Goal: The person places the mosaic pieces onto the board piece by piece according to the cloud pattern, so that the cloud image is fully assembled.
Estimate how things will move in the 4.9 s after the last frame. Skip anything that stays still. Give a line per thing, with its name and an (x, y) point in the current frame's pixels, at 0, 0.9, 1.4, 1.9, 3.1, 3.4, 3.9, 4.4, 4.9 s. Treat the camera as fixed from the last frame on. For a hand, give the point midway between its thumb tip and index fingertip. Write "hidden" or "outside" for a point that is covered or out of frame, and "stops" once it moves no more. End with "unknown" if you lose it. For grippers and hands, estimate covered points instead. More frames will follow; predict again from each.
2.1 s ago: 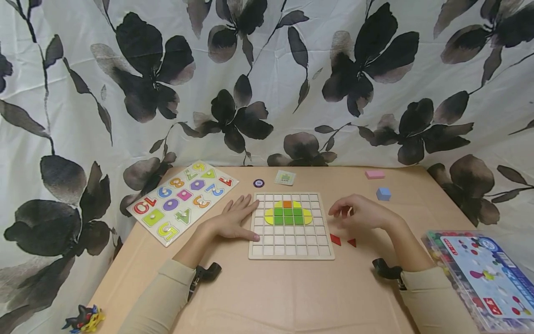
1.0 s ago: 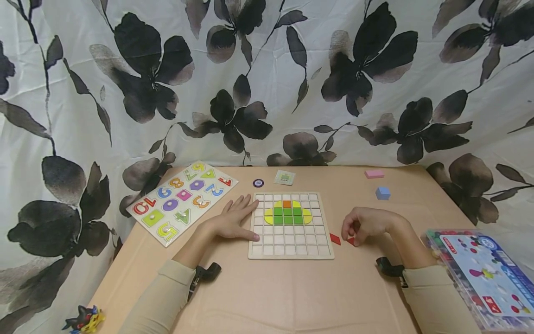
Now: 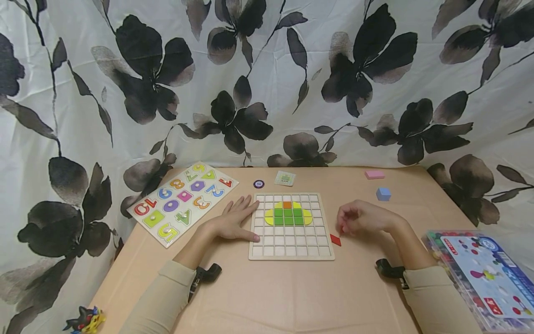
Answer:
red triangle mosaic piece: (332, 228) (303, 213) (290, 219) (281, 227) (279, 232) stops
right hand: (342, 231) (301, 215) (288, 221) (280, 228) (277, 232) (283, 225) (302, 212) (322, 215) (337, 235)

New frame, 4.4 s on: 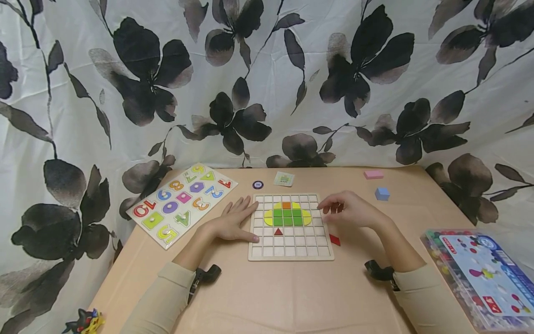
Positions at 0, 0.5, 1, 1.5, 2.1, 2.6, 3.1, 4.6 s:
red triangle mosaic piece: (337, 241) (337, 241) (336, 242) (338, 237) (338, 235) (338, 233) (333, 219) (290, 228)
right hand: (321, 215) (336, 234) (336, 244) (337, 239) (338, 238) (340, 235) (332, 221) (287, 231)

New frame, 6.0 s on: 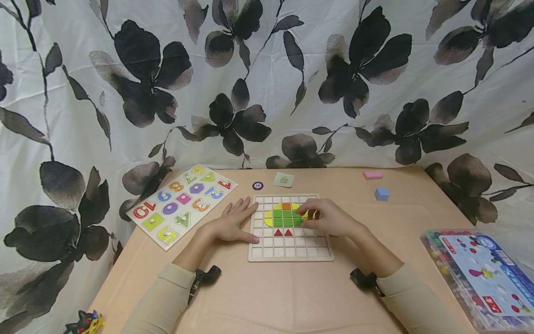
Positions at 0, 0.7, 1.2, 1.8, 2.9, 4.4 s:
red triangle mosaic piece: (333, 235) (333, 235) (333, 235) (333, 233) (326, 221) (297, 227)
right hand: (298, 221) (328, 217) (334, 234) (334, 235) (326, 221) (295, 230)

